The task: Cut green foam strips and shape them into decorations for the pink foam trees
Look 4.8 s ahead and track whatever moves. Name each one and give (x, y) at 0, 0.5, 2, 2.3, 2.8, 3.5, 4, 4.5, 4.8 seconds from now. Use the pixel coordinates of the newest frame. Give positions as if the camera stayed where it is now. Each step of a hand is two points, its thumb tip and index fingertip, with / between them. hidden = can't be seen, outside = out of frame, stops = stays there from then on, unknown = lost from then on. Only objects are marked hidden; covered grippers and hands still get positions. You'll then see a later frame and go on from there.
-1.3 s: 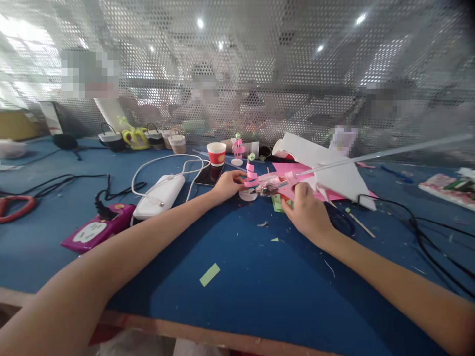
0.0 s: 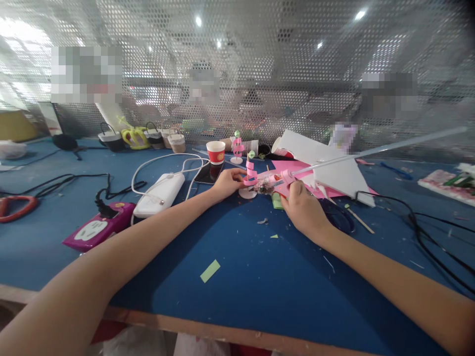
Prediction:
pink hot glue gun: (284, 182) (283, 181) (281, 180) (280, 181) (279, 180) (283, 179) (288, 179) (271, 206) (266, 208)
right hand: (283, 194)/(287, 194) (282, 193)/(287, 194) (278, 194)/(285, 194) (281, 194)/(284, 196) (284, 194)/(285, 198) (283, 194)/(289, 194) (283, 194)/(292, 191) (282, 214)/(288, 210) (279, 217)/(281, 213)

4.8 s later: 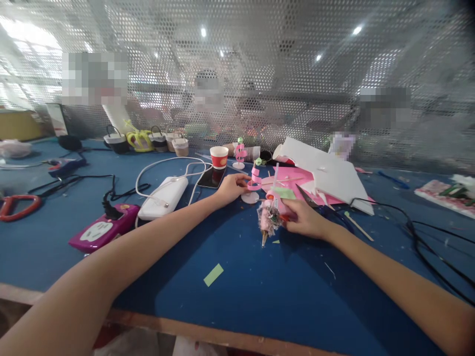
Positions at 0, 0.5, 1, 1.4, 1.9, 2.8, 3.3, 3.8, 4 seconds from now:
right hand: (281, 223)/(284, 218) (280, 226)/(282, 220) (281, 226)/(282, 219) (279, 226)/(282, 219) (280, 226)/(285, 219) (280, 226)/(285, 219) (280, 226)/(283, 219) (280, 226)/(279, 218) (279, 224)/(276, 211)

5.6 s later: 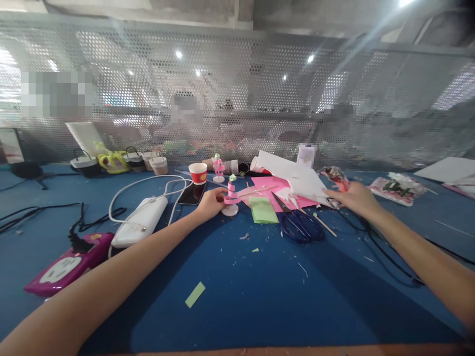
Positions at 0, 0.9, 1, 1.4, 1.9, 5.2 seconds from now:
pink hot glue gun: hidden (332, 144) (316, 131) (275, 109) (274, 120) (353, 216)
white foam board: hidden (286, 151) (274, 146) (259, 141) (260, 141) (268, 141)

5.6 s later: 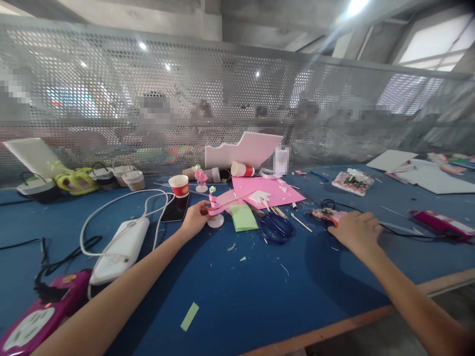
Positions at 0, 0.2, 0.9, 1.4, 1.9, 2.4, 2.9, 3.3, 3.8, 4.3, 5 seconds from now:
pink hot glue gun: (335, 218) (340, 213) (326, 204) (323, 205) (320, 206) (317, 207) (323, 211) stops
right hand: (329, 226)/(344, 211) (334, 216)/(353, 209) (317, 205)/(323, 207) unknown

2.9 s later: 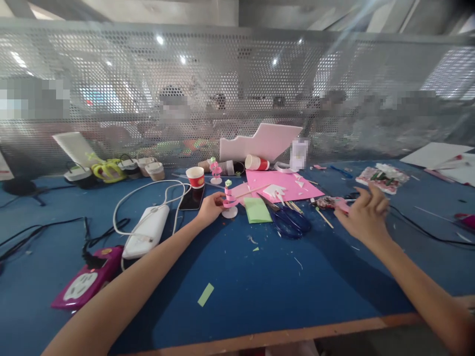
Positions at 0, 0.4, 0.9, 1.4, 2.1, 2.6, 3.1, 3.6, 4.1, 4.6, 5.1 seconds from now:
right hand: (336, 207)/(355, 189) (294, 203)/(296, 192) (253, 219)/(252, 205) (252, 221)/(250, 206) (254, 220)/(251, 209) (247, 234)/(242, 225) stops

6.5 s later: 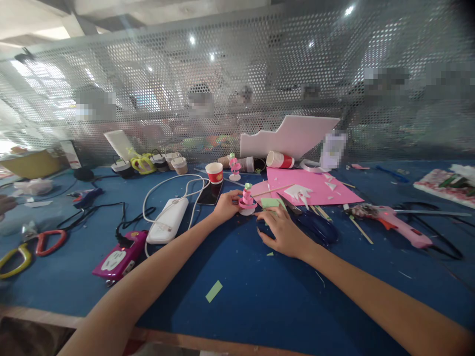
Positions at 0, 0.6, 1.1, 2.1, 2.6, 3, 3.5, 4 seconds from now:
light green foam sheet: (270, 203) (270, 203) (270, 203) (270, 203) (270, 203) (276, 206) (290, 202) (302, 193)
right hand: (261, 232)/(257, 222) (261, 231)/(257, 223) (262, 231)/(256, 222) (262, 231)/(257, 222) (274, 227)/(273, 202) (289, 204)/(282, 199) (295, 205)/(297, 190) (298, 197)/(307, 193)

